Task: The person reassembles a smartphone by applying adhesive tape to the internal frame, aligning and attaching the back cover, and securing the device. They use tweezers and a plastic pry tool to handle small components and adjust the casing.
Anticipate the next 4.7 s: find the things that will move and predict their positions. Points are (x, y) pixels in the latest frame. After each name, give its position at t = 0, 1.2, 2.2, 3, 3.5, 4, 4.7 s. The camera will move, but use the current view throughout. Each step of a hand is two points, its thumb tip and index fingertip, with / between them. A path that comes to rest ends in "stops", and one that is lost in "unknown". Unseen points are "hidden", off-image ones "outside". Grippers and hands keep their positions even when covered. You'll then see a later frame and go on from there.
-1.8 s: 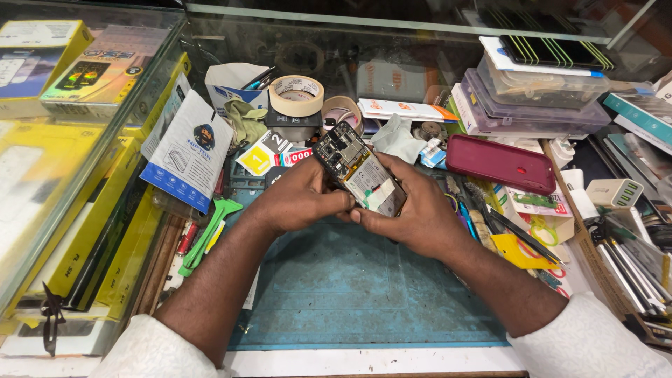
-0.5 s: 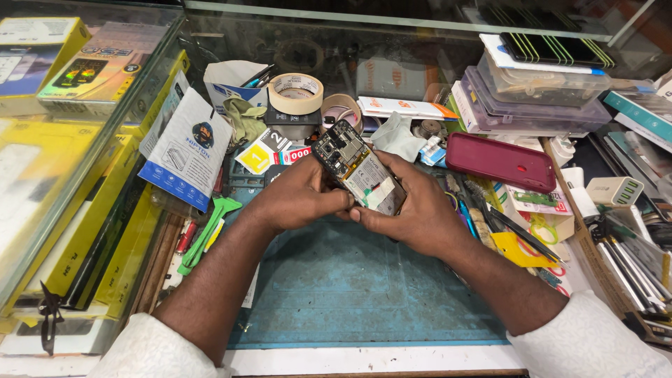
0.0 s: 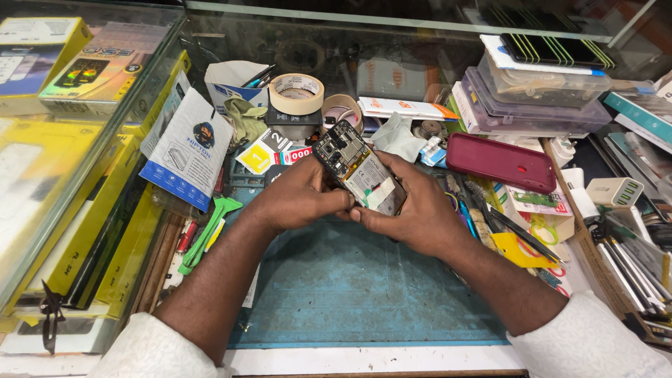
black Vivo smartphone: (359, 170) (377, 170) (346, 182) (305, 146) (308, 146) (317, 156) (326, 164)
left hand: (348, 201)/(363, 180) (328, 139)/(337, 143) (318, 142)/(322, 148) (265, 106)/(274, 126) (275, 110)/(284, 121) (287, 117)/(295, 130) (300, 128)/(305, 141)
right hand: (354, 217)/(372, 153) (410, 168)/(353, 177) (377, 186)/(364, 202) (355, 258)/(358, 246) outside/(338, 367) (308, 313)/(308, 302) (312, 318)/(316, 304)

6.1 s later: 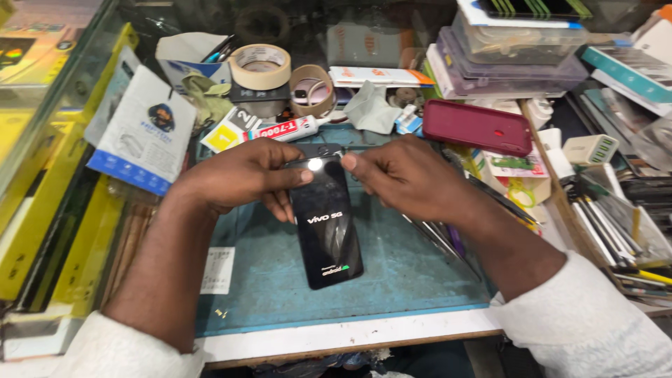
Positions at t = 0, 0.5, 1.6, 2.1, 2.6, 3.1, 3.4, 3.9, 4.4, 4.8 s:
black Vivo smartphone: (326, 220) (321, 222) (338, 253) (338, 254) stops
left hand: (310, 177)/(315, 182) (305, 183)/(309, 186) (274, 142)/(264, 138) (274, 142)/(265, 138) (270, 137)/(263, 132) (242, 103)/(238, 104) (199, 90)/(209, 85) (238, 98)/(245, 96) (279, 126)/(281, 118) (265, 124)/(266, 119)
right hand: (347, 162)/(379, 192) (337, 230)/(336, 224) (336, 239)/(355, 239) (342, 245)/(335, 223) (363, 230)/(351, 218) (415, 174)/(409, 162) (411, 174)/(417, 164) (400, 151)/(425, 150) (397, 164)/(414, 157) (398, 171)/(412, 167)

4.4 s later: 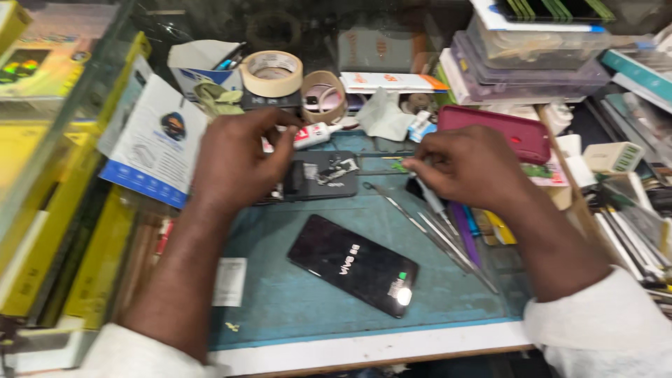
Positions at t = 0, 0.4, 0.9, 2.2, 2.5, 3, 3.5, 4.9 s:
green rubber band: (399, 166) (399, 166) (399, 166) (399, 166) (399, 166) (380, 148) (356, 179) (355, 178)
left hand: (290, 131)/(291, 123) (275, 129)/(276, 124) (291, 135)/(295, 126) (302, 143)/(304, 133) (303, 144)/(303, 135) (317, 159)/(316, 143) (341, 187)/(342, 175) (338, 185)/(340, 173)
right hand: (408, 168)/(425, 161) (408, 175)/(422, 171) (406, 165)/(414, 157) (421, 148)/(407, 139) (420, 162)/(417, 150) (392, 158)/(395, 149) (370, 188)/(373, 178) (366, 194)/(375, 181)

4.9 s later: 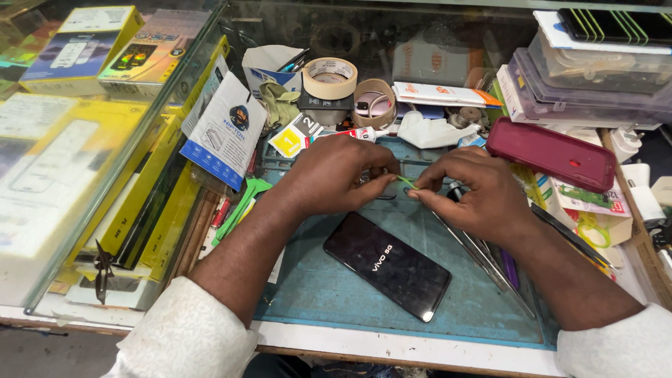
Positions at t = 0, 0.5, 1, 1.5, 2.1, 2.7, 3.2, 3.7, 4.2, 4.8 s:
green rubber band: (404, 182) (404, 177) (402, 181) (406, 180) (406, 180) (406, 177) (476, 147) (466, 171) (459, 170) hidden
yellow rubber band: (484, 195) (484, 195) (484, 195) (484, 195) (484, 195) (484, 195) (484, 195) (484, 195) (456, 195) (418, 196)
left hand: (388, 186)/(391, 175) (386, 183)/(391, 173) (387, 182)/(393, 172) (388, 184)/(390, 175) (387, 190)/(382, 180) (381, 184)/(381, 177) (380, 188)/(380, 179) (381, 187)/(385, 179) (381, 186)/(386, 178) (399, 201)/(398, 182)
right hand: (414, 199)/(425, 187) (417, 193)/(418, 180) (419, 192)/(419, 180) (420, 194)/(423, 182) (417, 192)/(421, 183) (427, 178)/(424, 170) (488, 152)/(490, 142) (488, 176)/(492, 163) (486, 185)/(484, 176) (431, 178)/(432, 172)

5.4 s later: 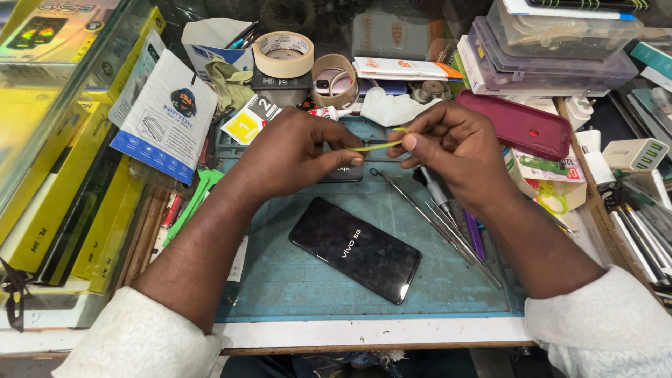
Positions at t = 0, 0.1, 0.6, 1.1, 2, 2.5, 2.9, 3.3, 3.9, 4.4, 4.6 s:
yellow rubber band: (380, 144) (380, 141) (368, 161) (381, 157) (374, 156) (376, 168) (363, 183) (379, 158) (381, 167) (381, 127) (379, 141)
left hand: (359, 163)/(359, 151) (353, 150)/(355, 142) (354, 140)/(349, 131) (365, 156)/(364, 147) (367, 164)/(365, 160) (366, 177)/(368, 170) (376, 176)/(374, 169) (371, 164)/(373, 163) (370, 175)/(372, 173) (365, 136)/(373, 137) (371, 134)/(377, 123)
right hand: (410, 140)/(410, 132) (410, 139)/(414, 133) (387, 178)/(391, 169) (389, 171)/(399, 160) (383, 172)/(386, 152) (388, 175)/(379, 158) (387, 172)/(382, 160) (386, 165)/(389, 156) (393, 168)/(400, 166) (408, 133)/(412, 136) (383, 173)/(388, 169)

